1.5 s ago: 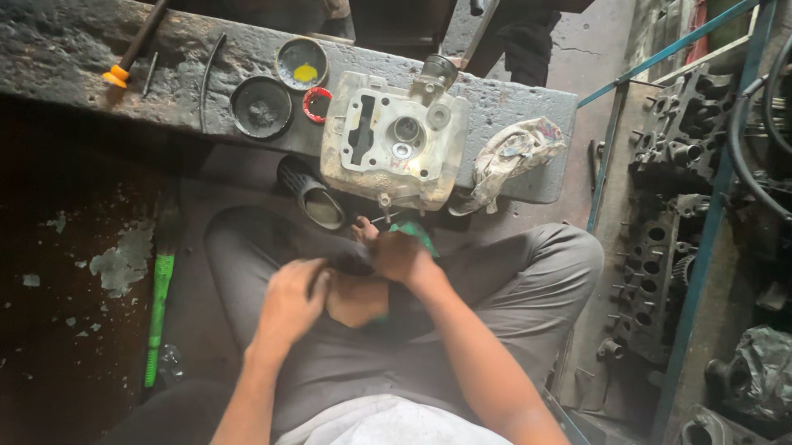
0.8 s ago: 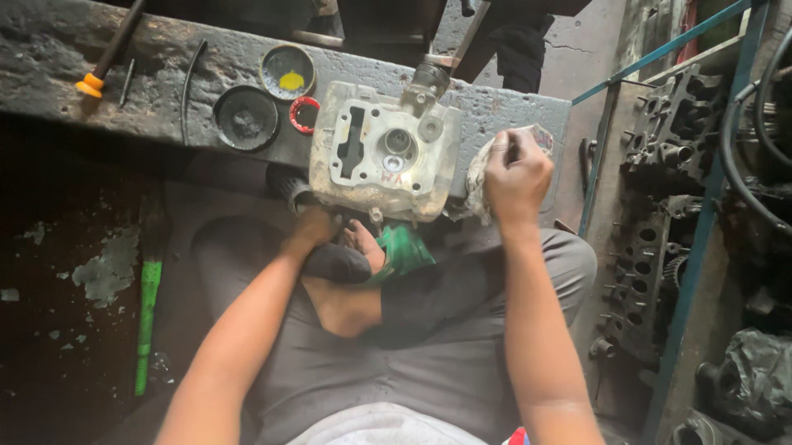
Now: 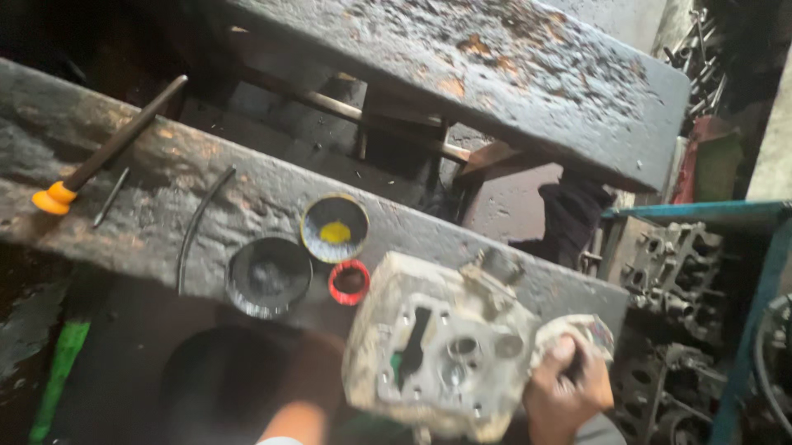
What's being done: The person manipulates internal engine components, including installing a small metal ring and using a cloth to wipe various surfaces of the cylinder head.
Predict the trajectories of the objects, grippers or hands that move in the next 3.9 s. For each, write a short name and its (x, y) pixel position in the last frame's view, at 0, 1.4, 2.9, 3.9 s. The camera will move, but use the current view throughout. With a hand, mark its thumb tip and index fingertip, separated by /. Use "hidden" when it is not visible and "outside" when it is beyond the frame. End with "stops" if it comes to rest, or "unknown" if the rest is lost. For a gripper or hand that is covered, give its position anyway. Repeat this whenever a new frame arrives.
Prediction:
dirty white cloth: (572, 339) (531, 320) (535, 301) (535, 301)
left hand: (356, 258)/(349, 257) (376, 302)/(371, 297) outside outside/(444, 444)
right hand: (567, 336)/(569, 327) (538, 335)/(539, 322) outside (403, 406)/(407, 363)

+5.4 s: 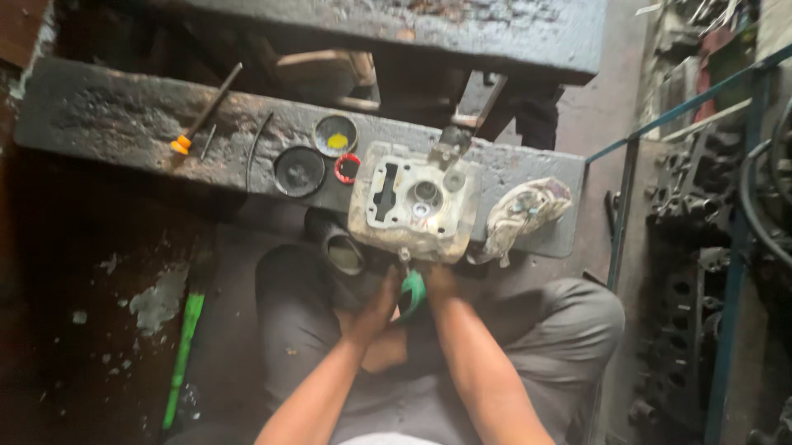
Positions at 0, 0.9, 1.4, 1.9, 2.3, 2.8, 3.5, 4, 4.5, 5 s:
small shiny metal ring: (421, 210) (421, 207) (418, 209) (417, 206) (416, 208) (420, 204) (417, 226) (423, 230) (427, 230) (429, 229)
left hand: (387, 279)/(403, 264) (393, 263)/(399, 274) (395, 259)/(397, 269) (404, 260)/(402, 270) (392, 249)/(397, 261) (384, 284)/(384, 276) (416, 242)/(392, 199) (418, 256)/(397, 205) (420, 278)/(402, 227) (434, 281)/(415, 230)
right hand: (420, 234)/(408, 234) (420, 225)/(415, 224) (403, 246)/(408, 241) (391, 270)/(400, 261) (390, 265)/(399, 257) (411, 240)/(420, 227) (441, 269)/(438, 250) (408, 275)/(405, 263) (410, 279)/(409, 265) (410, 278)/(411, 261)

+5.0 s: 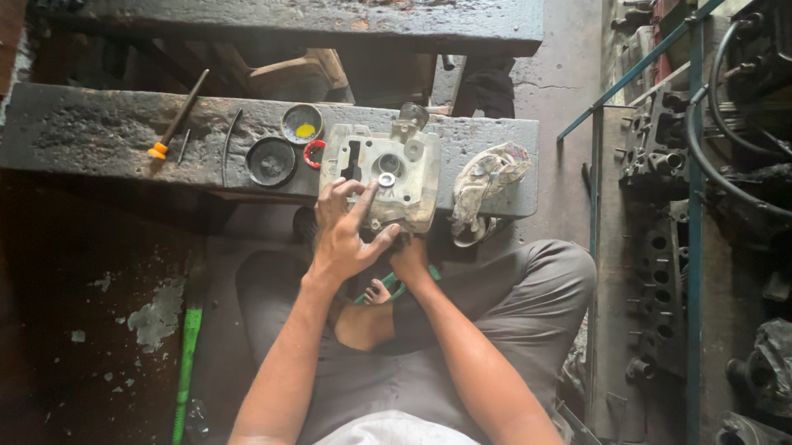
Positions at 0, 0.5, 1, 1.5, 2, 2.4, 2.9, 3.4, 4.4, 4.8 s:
small shiny metal ring: (386, 179) (384, 183) (385, 180) (384, 186) (375, 181) (377, 183) (387, 184) (395, 185) (387, 199) (388, 196)
left hand: (397, 232)/(376, 185) (401, 233)/(366, 172) (392, 238)/(375, 188) (409, 215)/(367, 166) (474, 184)/(471, 179) (414, 230)/(385, 211) (385, 246)/(376, 246) (387, 250)/(386, 243) (376, 267)/(378, 266) (374, 257)/(378, 259)
right hand: (389, 247)/(389, 232) (387, 247)/(384, 237) (394, 251)/(386, 236) (384, 245)/(386, 228) (384, 266)/(385, 247) (382, 253)/(388, 235) (382, 257)/(387, 245) (385, 251)/(389, 249) (389, 214)/(383, 211) (377, 233)/(373, 230)

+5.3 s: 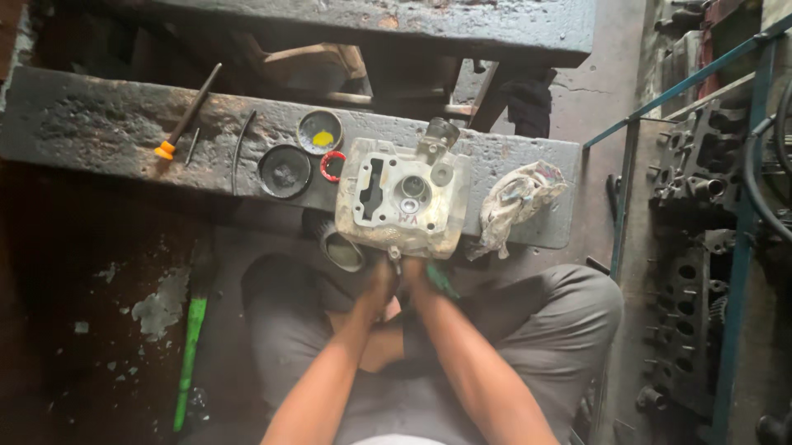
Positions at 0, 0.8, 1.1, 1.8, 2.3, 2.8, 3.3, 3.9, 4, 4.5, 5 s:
left hand: (389, 252)/(394, 258) (387, 255)/(397, 266) (394, 257)/(402, 266) (327, 192)/(317, 151) (333, 192)/(320, 159) (330, 190)/(317, 158) (330, 189)/(318, 155) (328, 188)/(317, 156) (328, 189)/(317, 157) (406, 279)/(399, 231) (416, 278)/(411, 233)
right hand: (409, 220)/(403, 217) (416, 216)/(410, 215) (412, 228)/(407, 228) (445, 267)/(441, 258) (443, 275)/(443, 254) (433, 274)/(437, 246) (416, 270)/(413, 264) (410, 271)/(408, 261) (411, 270)/(411, 259) (406, 270)/(409, 255) (411, 271)/(406, 254)

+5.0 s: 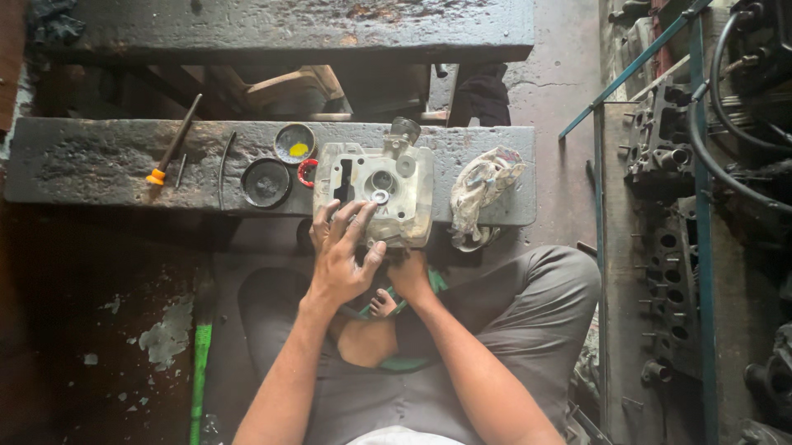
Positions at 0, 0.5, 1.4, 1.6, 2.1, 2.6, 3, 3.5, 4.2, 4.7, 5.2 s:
dirty white cloth: (483, 184) (483, 184) (483, 184) (483, 184) (486, 168) (490, 187) stops
small shiny metal ring: (380, 197) (380, 197) (381, 197) (380, 195) (377, 192) (380, 198) (390, 194) (395, 202) (403, 208) stops
left hand: (382, 247)/(372, 205) (400, 246)/(379, 198) (397, 255)/(373, 203) (401, 244)/(363, 190) (478, 202)/(475, 170) (385, 247)/(354, 238) (378, 256)/(365, 254) (384, 262)/(381, 253) (376, 260)/(386, 259) (376, 265)/(388, 278) (381, 253)/(389, 267)
right hand: (389, 256)/(383, 240) (383, 259)/(380, 247) (381, 261)/(381, 250) (380, 258)/(382, 251) (385, 271)/(388, 264) (385, 264)/(390, 259) (388, 268)/(392, 262) (389, 263)/(399, 255) (390, 247)/(380, 248) (395, 220)/(390, 222) (389, 240)/(384, 240)

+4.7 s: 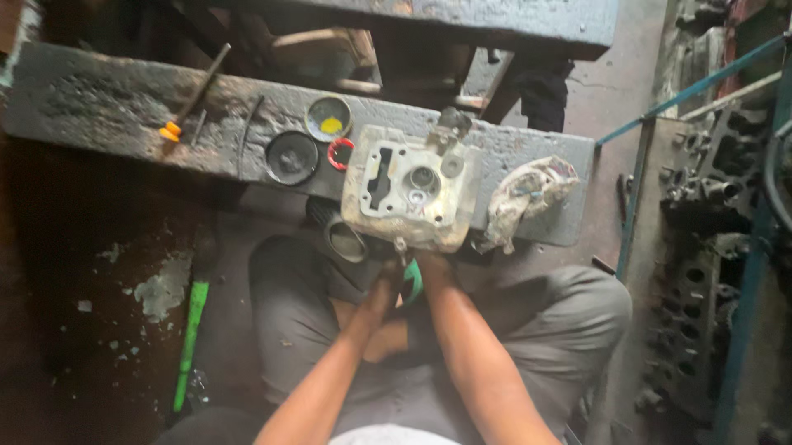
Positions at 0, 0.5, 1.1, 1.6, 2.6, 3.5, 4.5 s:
small shiny metal ring: (417, 197) (418, 196) (419, 198) (419, 195) (415, 197) (418, 197) (435, 187)
left hand: (386, 258)/(395, 270) (391, 245)/(397, 259) (396, 244)/(401, 257) (395, 256)/(401, 267) (395, 260)/(399, 270) (402, 259)/(404, 266) (413, 229)/(414, 232)
right hand: (411, 213)/(404, 213) (402, 233)/(396, 232) (403, 240)/(398, 238) (414, 215)/(410, 213) (409, 221)/(406, 218) (405, 234)/(404, 229) (394, 272)/(395, 263)

